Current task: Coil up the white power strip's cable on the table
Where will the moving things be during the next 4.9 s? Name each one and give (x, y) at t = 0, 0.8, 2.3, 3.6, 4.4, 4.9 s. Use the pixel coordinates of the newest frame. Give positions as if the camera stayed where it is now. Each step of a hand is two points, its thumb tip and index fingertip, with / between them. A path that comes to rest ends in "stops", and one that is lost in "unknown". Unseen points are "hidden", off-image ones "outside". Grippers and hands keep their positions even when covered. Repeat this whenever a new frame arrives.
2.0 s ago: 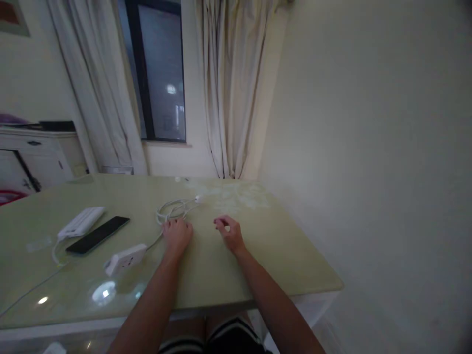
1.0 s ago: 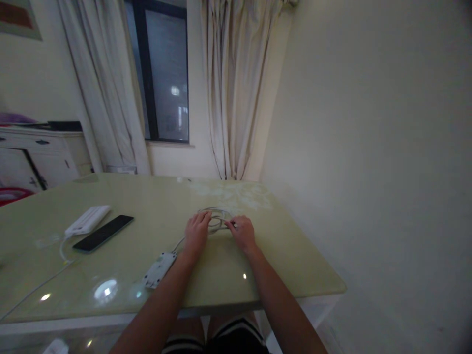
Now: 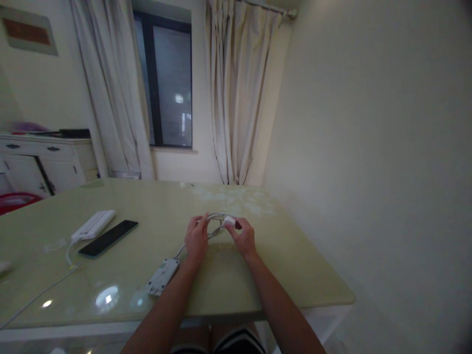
white power strip with cable: (163, 276) (164, 277) (172, 251) (176, 252) (167, 260) (164, 264)
left hand: (207, 220)/(208, 213) (212, 226)/(217, 217) (229, 238)/(230, 238) (230, 242)/(224, 229) (200, 218)/(200, 214) (194, 221)/(194, 216)
right hand: (227, 224)/(230, 219) (227, 224)/(234, 227) (228, 226)/(230, 220) (232, 220)/(234, 221) (257, 216)/(257, 218) (254, 215)/(262, 211)

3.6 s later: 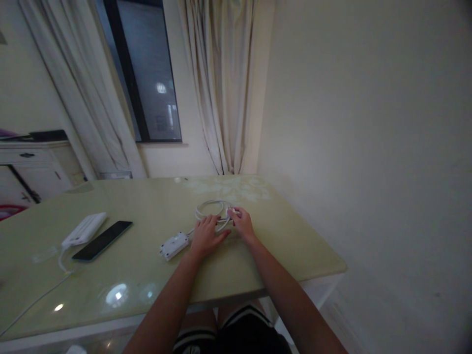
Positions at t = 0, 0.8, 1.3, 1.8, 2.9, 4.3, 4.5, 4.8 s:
white power strip with cable: (175, 246) (167, 255) (164, 258) (165, 258) (157, 268) (154, 273) (154, 273) (141, 279)
left hand: (228, 230)/(221, 218) (196, 211)/(195, 207) (190, 214)/(190, 209) (198, 217)/(199, 211) (225, 225)/(224, 228) (226, 228)/(232, 219) (224, 224)/(228, 218) (214, 215)/(214, 210)
right hand: (228, 209)/(230, 210) (253, 203)/(253, 205) (250, 202)/(258, 197) (247, 204)/(248, 201) (225, 219)/(229, 210) (222, 221)/(221, 220) (220, 223)/(221, 219) (216, 232)/(213, 217)

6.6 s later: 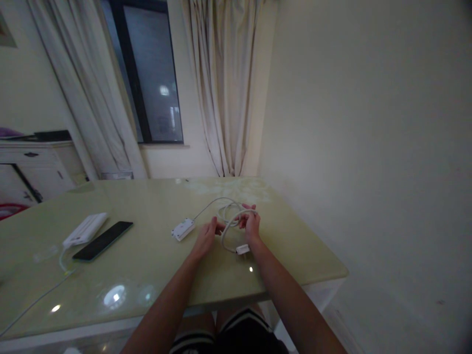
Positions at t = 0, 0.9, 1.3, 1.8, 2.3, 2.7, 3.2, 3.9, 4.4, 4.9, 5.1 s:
white power strip with cable: (183, 229) (174, 225) (169, 226) (173, 214) (166, 224) (152, 225) (138, 237) (159, 216) stops
left hand: (217, 218)/(226, 228) (188, 212)/(196, 216) (177, 214)/(187, 215) (213, 215)/(220, 216) (217, 217)/(219, 215) (185, 211)/(188, 212) (199, 213)/(195, 211) (204, 213)/(204, 212) (211, 216)/(213, 212) (202, 212)/(203, 206) (212, 216)/(215, 211)
right hand: (253, 204)/(241, 205) (254, 205)/(241, 207) (255, 204)/(238, 210) (231, 212)/(224, 218) (226, 213)/(221, 226) (228, 217)/(221, 221) (227, 217)/(222, 216) (217, 228)/(213, 224) (220, 223)/(216, 227) stops

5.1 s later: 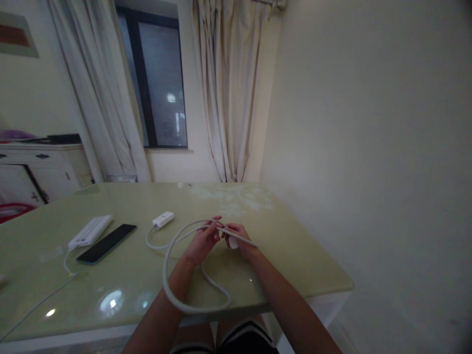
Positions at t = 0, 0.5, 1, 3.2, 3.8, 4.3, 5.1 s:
white power strip with cable: (163, 219) (163, 219) (164, 219) (155, 238) (155, 241) (173, 279) (191, 213)
left hand: (215, 222)/(218, 217) (207, 219)/(208, 211) (214, 221)/(217, 215) (202, 191)/(203, 189) (198, 257)/(195, 237) (150, 212)/(154, 203) (173, 208)/(171, 203)
right hand: (224, 227)/(220, 229) (223, 226)/(222, 225) (224, 223)/(224, 219) (262, 156)/(260, 157) (383, 93)/(376, 103) outside/(451, 3) (300, 113)/(300, 107)

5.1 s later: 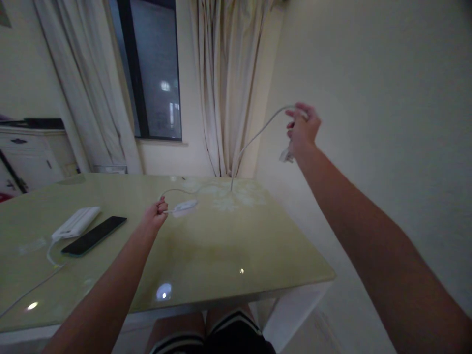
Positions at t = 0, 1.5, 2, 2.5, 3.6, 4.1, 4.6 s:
white power strip with cable: (184, 207) (201, 197) (187, 190) (223, 208) (237, 203) (230, 204) (224, 206)
left hand: (165, 202)/(163, 197) (198, 206)/(198, 210) (190, 213)/(189, 208) (211, 222)/(213, 229) (219, 230)/(221, 218) (219, 229)/(221, 224) (212, 224)/(213, 221)
right hand: (298, 112)/(298, 105) (225, 210)/(224, 212) (214, 217)/(217, 227) (218, 220)/(215, 211) (230, 207)/(231, 211) (232, 208)/(224, 219) (224, 211)/(226, 202)

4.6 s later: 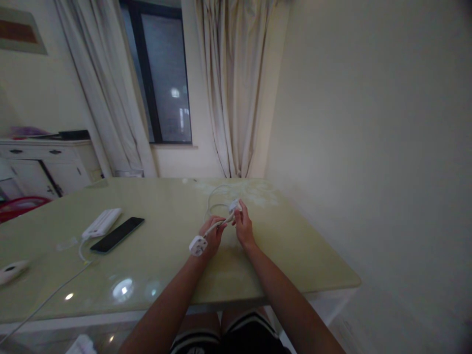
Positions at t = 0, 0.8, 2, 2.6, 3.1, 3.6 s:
white power strip with cable: (235, 206) (226, 222) (225, 231) (226, 233) (228, 215) (260, 212)
right hand: (236, 211)/(238, 202) (219, 228)/(220, 224) (224, 220)/(225, 210) (226, 218)/(223, 215) (225, 218)/(226, 221) (257, 203)/(255, 204)

